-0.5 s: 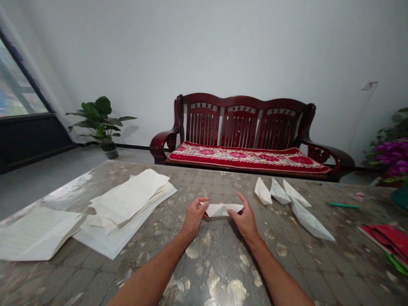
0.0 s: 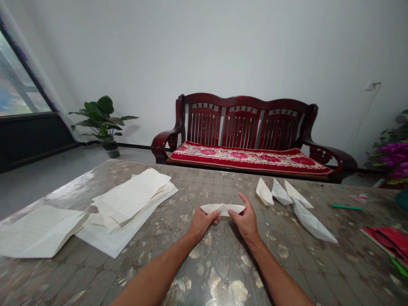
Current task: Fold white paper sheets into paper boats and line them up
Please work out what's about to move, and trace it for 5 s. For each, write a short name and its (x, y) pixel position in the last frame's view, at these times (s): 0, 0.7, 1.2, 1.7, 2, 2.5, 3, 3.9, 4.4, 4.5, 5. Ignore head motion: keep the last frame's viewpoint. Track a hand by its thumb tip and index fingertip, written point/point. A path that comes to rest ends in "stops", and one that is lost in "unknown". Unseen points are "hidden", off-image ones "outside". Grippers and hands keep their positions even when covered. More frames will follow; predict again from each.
left hand: (221, 210)/(221, 212) (219, 206)/(220, 211) (216, 203)/(217, 210) (215, 204)/(216, 209) (220, 209)/(219, 217) (227, 216)/(226, 213) (226, 219)/(226, 213) (225, 212)/(222, 210) (220, 207)/(218, 205) stops
right hand: (229, 210)/(238, 194) (226, 210)/(224, 212) (230, 205)/(229, 211) (243, 204)/(240, 197) (228, 210)/(223, 206) (230, 207)/(227, 212) (231, 207)/(228, 211) (230, 209)/(227, 210) stops

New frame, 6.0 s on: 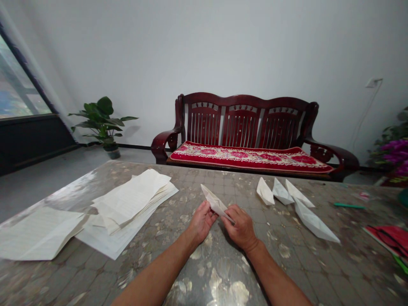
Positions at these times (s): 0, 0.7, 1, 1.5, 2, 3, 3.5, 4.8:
white folded paper boat: (216, 203) (221, 199) (221, 200) (219, 204) (220, 215) (220, 215) (222, 214) (220, 209)
left hand: (212, 200)/(210, 201) (219, 207)/(217, 202) (220, 206)/(219, 201) (218, 205)/(216, 199) (220, 206)/(219, 203) (226, 211)/(226, 207) (226, 210)/(225, 205) (219, 206)/(219, 202)
right hand: (225, 215)/(224, 217) (226, 214)/(226, 219) (224, 216)/(225, 221) (222, 219)/(223, 220) (231, 205)/(225, 210) (227, 211)/(225, 211) (228, 208)/(227, 205) (226, 225)/(221, 223)

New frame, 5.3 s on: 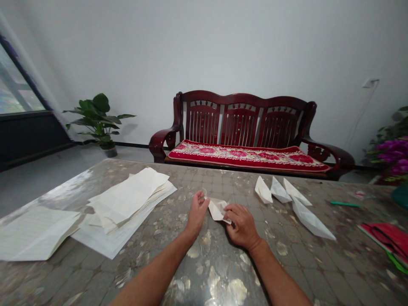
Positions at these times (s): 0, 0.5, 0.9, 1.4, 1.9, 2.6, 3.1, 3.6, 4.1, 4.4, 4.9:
left hand: (210, 198)/(204, 192) (208, 200)/(210, 197) (208, 202)/(211, 203) (207, 204)/(211, 205) (207, 206)/(211, 207) (207, 208)/(212, 208) (208, 208)/(212, 208) (208, 208)/(212, 208) (214, 212)/(217, 213) (218, 210)/(218, 213) (217, 210)/(218, 210)
right hand: (232, 225)/(225, 221) (237, 218)/(230, 213) (231, 216)/(227, 216) (234, 214)/(231, 213) (226, 218)/(224, 218) (228, 213)/(226, 213) (227, 213)/(223, 207) (228, 214)/(226, 212) (226, 213)/(225, 219) stops

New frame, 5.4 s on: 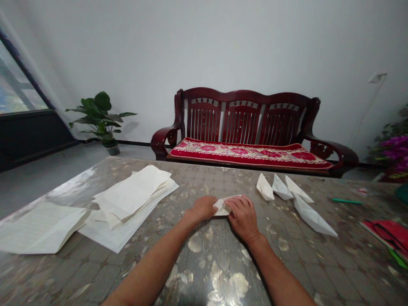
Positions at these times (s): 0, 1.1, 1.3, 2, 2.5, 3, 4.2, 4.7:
left hand: (214, 208)/(216, 207) (218, 214)/(221, 212) (219, 213)/(221, 213) (224, 216)/(226, 214) (223, 218)/(225, 213) (214, 214)/(218, 206) (216, 214)/(219, 206) (220, 206)/(218, 199)
right hand: (230, 210)/(224, 204) (226, 213)/(223, 217) (225, 215)/(222, 218) (231, 216)/(226, 217) (231, 214)/(225, 215) (233, 210)/(229, 210) (230, 214)/(224, 217) (230, 207)/(227, 199)

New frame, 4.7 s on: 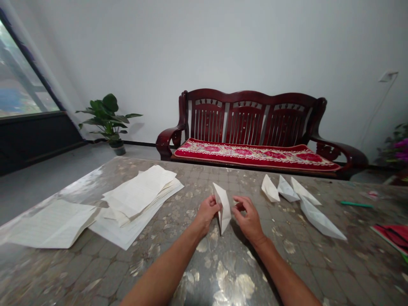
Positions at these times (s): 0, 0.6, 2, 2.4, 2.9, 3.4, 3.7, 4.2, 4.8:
white folded paper boat: (222, 208) (214, 206) (215, 208) (222, 211) (228, 215) (224, 209) (225, 213) (225, 211) (221, 211)
left hand: (225, 206)/(223, 200) (220, 205)/(217, 202) (224, 210)/(224, 208) (227, 209)/(225, 199) (220, 198)/(221, 194) (221, 194)/(222, 199) unknown
right hand: (235, 208)/(232, 199) (225, 212)/(225, 212) (227, 211)/(225, 212) (227, 210)/(226, 212) (229, 207)/(229, 203) (234, 204)/(229, 202) (232, 205)/(229, 204) (236, 203)/(230, 204) (238, 202)/(232, 202)

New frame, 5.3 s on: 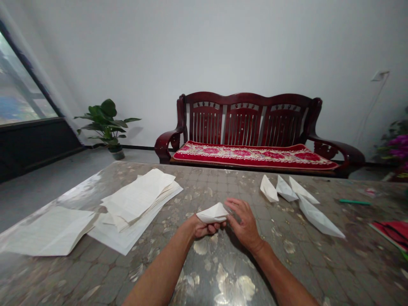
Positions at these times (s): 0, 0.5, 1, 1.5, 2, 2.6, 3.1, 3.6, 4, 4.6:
white folded paper boat: (214, 213) (217, 209) (226, 215) (228, 222) (222, 220) (225, 214) (225, 214) (229, 212) (228, 204) (224, 206)
left hand: (223, 215)/(225, 215) (215, 202)/(219, 203) (226, 213)/(228, 215) (224, 217)/(224, 221) (219, 206)/(220, 217) (222, 205)/(224, 213) (216, 196)/(224, 206) (217, 199)/(221, 202) (227, 206)/(223, 197) (222, 201)/(219, 198)
right hand: (229, 215)/(224, 204) (229, 210)/(221, 206) (232, 212)/(227, 213) (233, 219)/(228, 221) (234, 210)/(229, 207) (238, 213)/(234, 202) (240, 209)/(235, 205) (245, 211)/(239, 203) (242, 213)/(236, 204) (230, 212)/(226, 208)

